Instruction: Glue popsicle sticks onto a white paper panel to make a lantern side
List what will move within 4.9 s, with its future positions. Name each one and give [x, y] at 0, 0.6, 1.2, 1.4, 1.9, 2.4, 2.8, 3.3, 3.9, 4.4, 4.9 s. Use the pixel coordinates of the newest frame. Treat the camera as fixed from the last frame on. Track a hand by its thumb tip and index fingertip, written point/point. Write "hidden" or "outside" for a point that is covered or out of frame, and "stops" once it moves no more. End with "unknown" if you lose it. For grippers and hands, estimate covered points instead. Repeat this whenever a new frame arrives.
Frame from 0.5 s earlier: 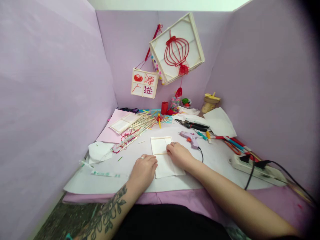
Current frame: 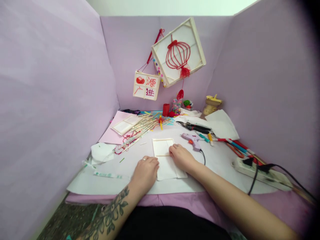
thin bamboo stick: [144, 144] [141, 144] [152, 146] [143, 145] [145, 145] [147, 145] [152, 140] [155, 146] [167, 143] [164, 147] [164, 152]
left hand: [157, 166]/[160, 165] [135, 150]/[137, 151] [131, 133]/[132, 134] [140, 137]/[141, 138] [146, 152]/[147, 154] [147, 150]/[148, 154] [143, 147]/[145, 144] [154, 148]/[154, 151] [151, 154]/[153, 154] [146, 154]/[146, 154] [155, 166]/[160, 161]
right hand: [172, 153]/[171, 154] [178, 140]/[173, 142] [161, 143]/[156, 143] [149, 143]/[148, 142] [145, 145]/[145, 145] [149, 141]/[149, 141] [162, 137]/[162, 140] [161, 146]/[158, 145] [172, 147]/[170, 149] [170, 150]/[168, 152] [168, 153]/[166, 155]

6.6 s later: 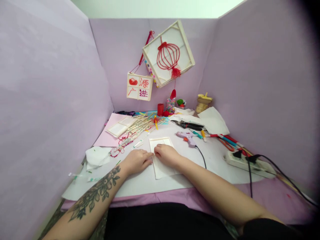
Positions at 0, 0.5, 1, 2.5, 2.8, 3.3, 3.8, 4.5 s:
white paper panel with stick frame: [165, 158] [164, 158] [163, 159] [163, 159] [164, 158] [164, 159] [164, 157] [159, 141]
left hand: [152, 162]/[153, 157] [152, 155]/[152, 157] [152, 156]/[152, 159] [150, 160]/[150, 163] [151, 160]/[150, 164] [150, 161]/[150, 163] [150, 161]/[152, 163] [144, 147]/[145, 147]
right hand: [156, 153]/[156, 155] [155, 154]/[155, 155] [156, 155]/[156, 158] [169, 148]/[166, 151] [180, 150]/[172, 151] [174, 148]/[172, 148] [174, 149]/[168, 147] [169, 136]/[168, 138]

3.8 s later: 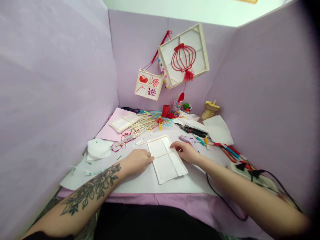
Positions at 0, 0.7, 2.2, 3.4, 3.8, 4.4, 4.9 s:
white paper panel with stick frame: [166, 158] [164, 141] [159, 141] [166, 157] stops
pale wooden stick: [142, 140] [142, 140] [142, 140] [142, 140] [142, 140] [142, 140] [160, 125]
left hand: [151, 160]/[153, 162] [148, 146]/[149, 145] [146, 138]/[142, 143] [145, 150]/[144, 152] [132, 160]/[129, 161] [141, 137]/[139, 138] [150, 131]/[149, 132]
right hand: [177, 152]/[171, 148] [175, 138]/[173, 140] [172, 141]/[178, 143] [177, 148]/[177, 146] [179, 159]/[176, 156] [187, 146]/[188, 148] [181, 142]/[180, 139]

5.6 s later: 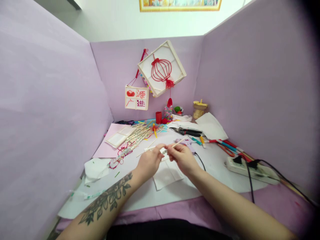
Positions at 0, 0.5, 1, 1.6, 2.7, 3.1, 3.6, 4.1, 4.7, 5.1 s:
pale wooden stick: [174, 145] [198, 134] [162, 157] [160, 162] stops
left hand: [159, 155]/[164, 148] [141, 149]/[148, 143] [149, 164]/[154, 160] [144, 168]/[144, 171] [145, 169]/[145, 172] [146, 168]/[145, 171] [148, 166]/[149, 169] stops
right hand: [169, 146]/[170, 152] [212, 130]/[211, 131] [174, 153]/[174, 153] [178, 157]/[173, 156] [176, 160]/[171, 158] [175, 160]/[170, 159] [174, 160]/[169, 160] [175, 161]/[170, 159] [187, 133]/[188, 130] [187, 128]/[189, 128]

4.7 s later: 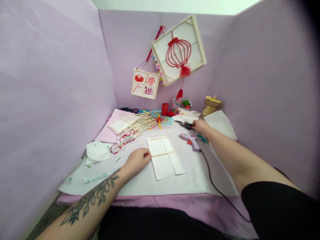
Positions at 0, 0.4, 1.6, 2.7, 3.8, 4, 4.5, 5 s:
black cutting pliers: [189, 125] [189, 121] [159, 179] [155, 176] [139, 160] [141, 156] [192, 126] [194, 131]
pale wooden stick: [162, 154] [163, 154] [167, 153] [166, 151] [152, 139] [156, 136] stops
left hand: [150, 155]/[149, 158] [150, 155]/[150, 158] [149, 156]/[150, 159] [148, 154]/[149, 157] [136, 141]/[137, 143] [135, 141]/[135, 142] [132, 142]/[134, 139] [140, 136]/[140, 138]
right hand: [192, 128]/[193, 125] [193, 123]/[195, 124] [169, 189]/[171, 186] [165, 179]/[169, 182] [149, 156]/[153, 163] [150, 153]/[154, 159] [191, 131]/[197, 130] [181, 127]/[183, 126]

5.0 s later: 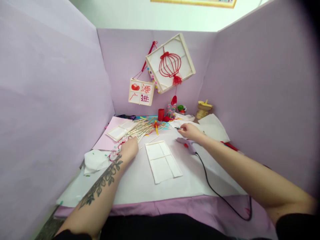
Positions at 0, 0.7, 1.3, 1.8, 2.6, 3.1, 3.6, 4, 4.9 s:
lilac hot glue gun: [187, 143] [186, 141] [183, 142] [178, 146] [174, 149] [162, 152] [162, 153] [161, 153] [164, 153]
left hand: [138, 143]/[139, 145] [151, 155]/[151, 157] [160, 156]/[160, 158] [160, 155]/[159, 156] [148, 152]/[146, 153] stops
right hand: [178, 132]/[180, 131] [184, 144]/[191, 141] [181, 146]/[182, 147] [176, 149]/[174, 152] [171, 154]/[172, 158] [159, 158]/[165, 164] [159, 159]/[165, 165] [159, 160]/[165, 165] [162, 159]/[169, 165]

